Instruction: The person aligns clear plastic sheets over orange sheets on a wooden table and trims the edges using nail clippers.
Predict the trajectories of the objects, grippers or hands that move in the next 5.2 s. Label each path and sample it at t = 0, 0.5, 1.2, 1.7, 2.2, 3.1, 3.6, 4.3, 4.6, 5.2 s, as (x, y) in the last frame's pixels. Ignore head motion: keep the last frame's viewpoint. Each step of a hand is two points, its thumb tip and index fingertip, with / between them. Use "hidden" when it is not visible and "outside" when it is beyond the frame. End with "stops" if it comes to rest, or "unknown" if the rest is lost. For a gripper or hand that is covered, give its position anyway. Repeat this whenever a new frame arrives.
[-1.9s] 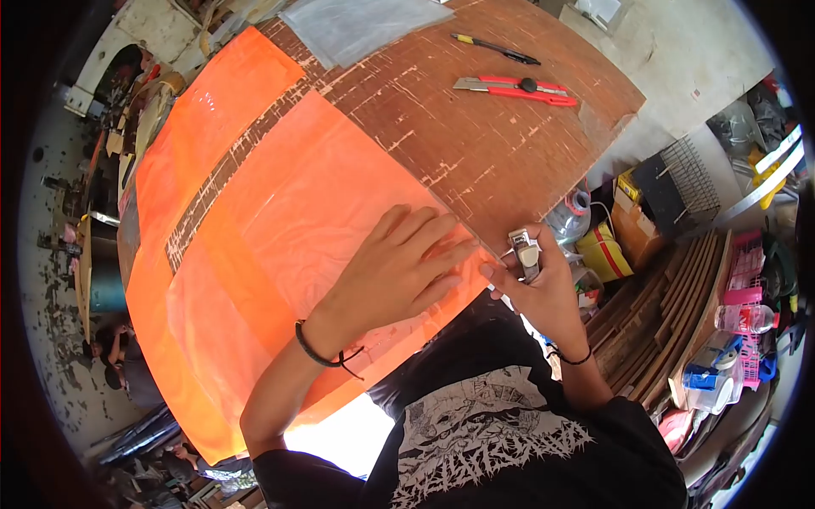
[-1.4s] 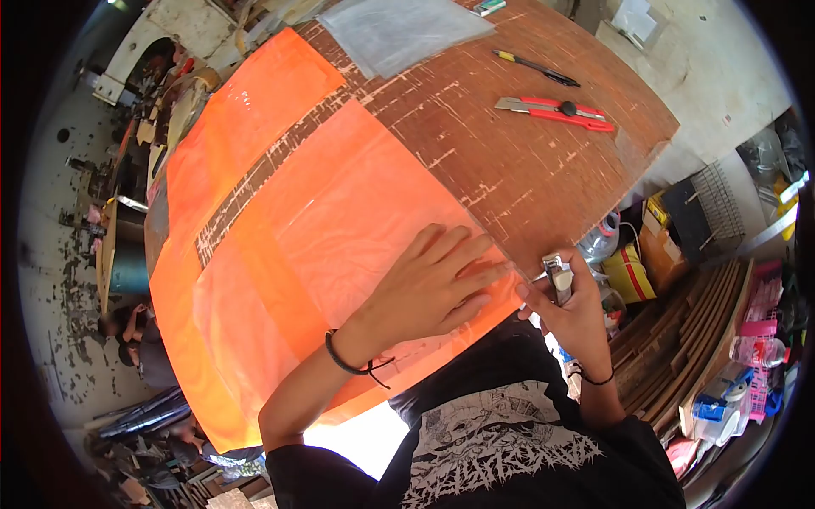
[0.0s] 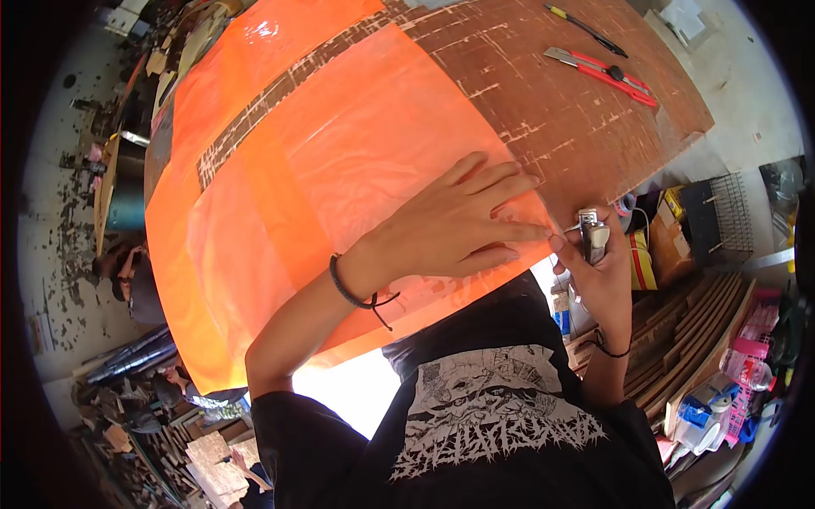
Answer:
small metal stapler (clipper-like tool): (592, 237) (593, 236) (592, 232) (594, 225) (597, 222) (481, 79) (516, 55) (530, 265) (510, 186) (416, 36)
orange sheet with clear plastic overlay: (344, 191) (344, 191) (344, 191) (344, 191) (344, 191) (341, 190) (335, 193) (367, 165) (341, 174) (331, 179)
left hand: (510, 252)/(544, 233) (506, 247)/(536, 232) (390, 124)/(359, 69) (216, 53)/(236, 35) (350, 393)/(379, 372) (247, 358)/(251, 342) (187, 347)/(195, 338) (220, 241)/(214, 227) (227, 255)/(218, 236) (232, 295)/(213, 278)
right hand: (555, 235)/(577, 215) (555, 229)/(575, 215) (555, 225)/(577, 211) (560, 219)/(576, 211) (562, 218)/(580, 203) (457, 100)/(469, 80) (481, 77)/(496, 53) (491, 264)/(511, 243) (476, 197)/(491, 178) (396, 52)/(412, 38)

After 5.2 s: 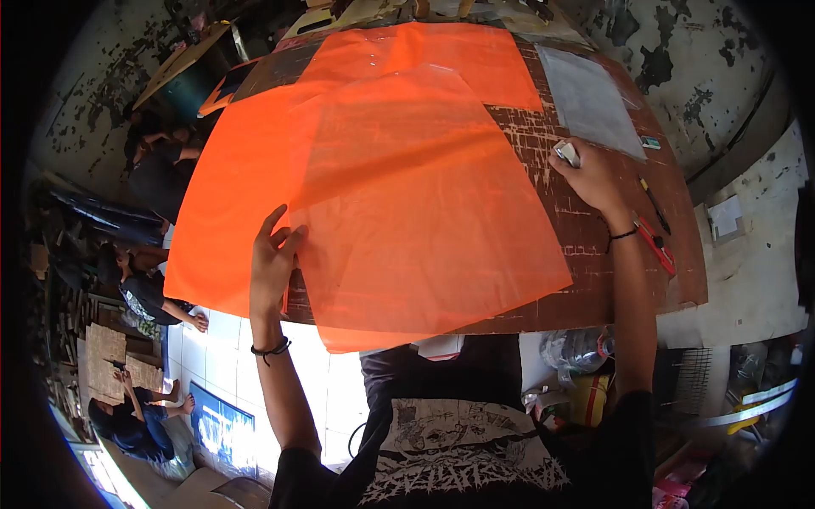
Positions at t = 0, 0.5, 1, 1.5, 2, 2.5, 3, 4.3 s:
small metal stapler (clipper-like tool): (567, 154) (512, 150) (512, 145) (517, 147) (525, 150) (518, 154) (520, 153) (527, 152)
orange sheet with clear plastic overlay: (420, 204) (409, 214) (406, 214) (408, 211) (406, 214) (412, 215) (418, 219) (408, 216)
left hand: (313, 233)/(294, 207) (305, 303)/(274, 281) (320, 338)/(337, 344) (326, 339)/(347, 351) (313, 322)/(331, 327) (312, 318)/(329, 326) (313, 321)/(329, 338) (299, 332)/(324, 347)
right hand: (550, 156)/(561, 152) (493, 170)/(504, 141) (487, 161)/(503, 139) (493, 166)/(511, 132) (505, 163)/(516, 142) (505, 170)/(510, 155) (507, 167)/(515, 155) (506, 162)/(521, 158)

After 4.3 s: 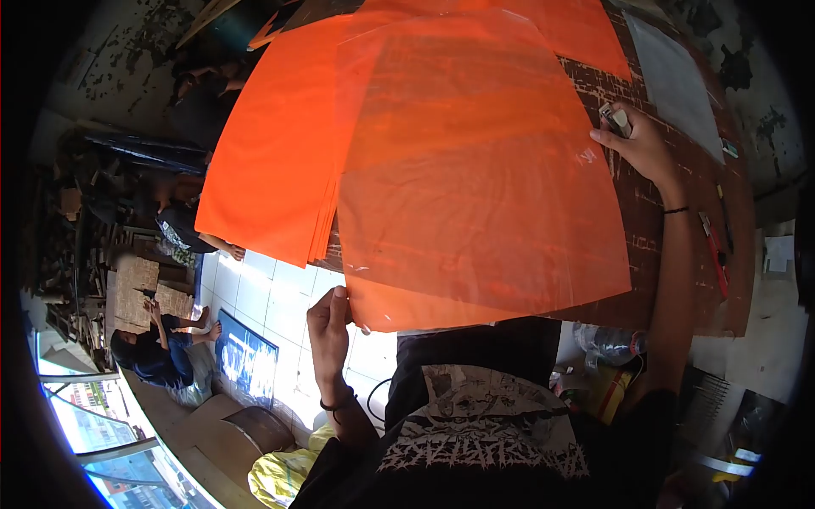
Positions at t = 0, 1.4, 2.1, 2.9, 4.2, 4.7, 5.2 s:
small metal stapler (clipper-like tool): (616, 122) (537, 357) (502, 343) (501, 343) (501, 344) (615, 327) (601, 174)
orange sheet with clear plastic overlay: (474, 165) (474, 196) (463, 214) (458, 217) (456, 214) (467, 189) (468, 175)
left hand: (336, 284)/(362, 301) (486, 317)/(491, 323) (484, 313)/(495, 318) (489, 319)/(499, 320) (481, 317)/(494, 324) (436, 327)/(445, 330) (421, 312)/(448, 315)
right hand: (594, 128)/(608, 127) (551, 353)/(534, 336) (509, 326)/(501, 317) (507, 324)/(501, 315) (512, 326)/(503, 315) (598, 314)/(606, 310) (582, 179)/(596, 173)

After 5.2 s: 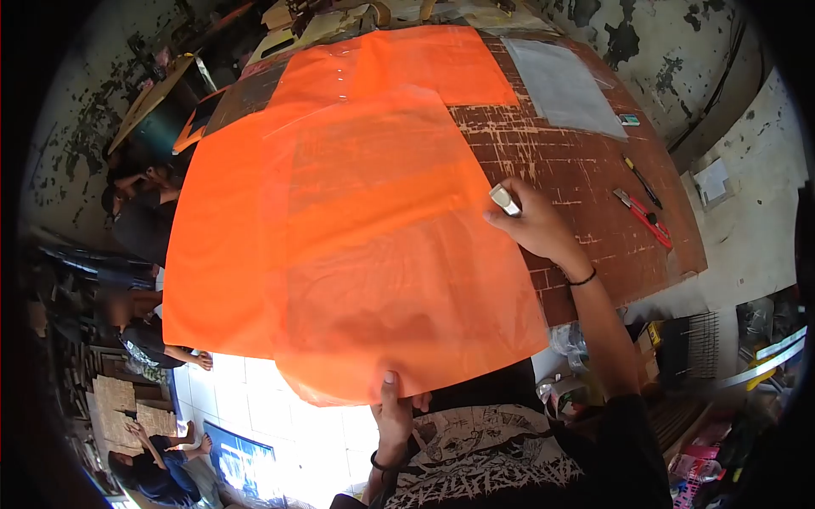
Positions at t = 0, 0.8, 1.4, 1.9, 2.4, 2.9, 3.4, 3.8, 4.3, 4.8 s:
small metal stapler (clipper-like tool): (506, 200) (555, 332) (487, 396) (479, 394) (479, 392) (484, 388) (479, 392) stops
orange sheet with clear plastic overlay: (388, 242) (461, 240) (426, 253) (421, 269) (414, 266) (406, 264) (405, 270) (409, 279) stops
left hand: (384, 369)/(411, 365) (342, 304)/(326, 279) (436, 422)/(437, 384) (460, 380)/(472, 379) (462, 379)/(474, 378) (392, 400)/(413, 400) (396, 406)/(416, 405) (414, 402)/(424, 403) stops
right hand: (489, 211)/(501, 201) (532, 324)/(546, 317) (493, 384)/(473, 379) (476, 377)/(466, 375) (476, 372)/(465, 369) (484, 369)/(475, 368) (477, 374)/(470, 370) (475, 373)/(467, 372) stops

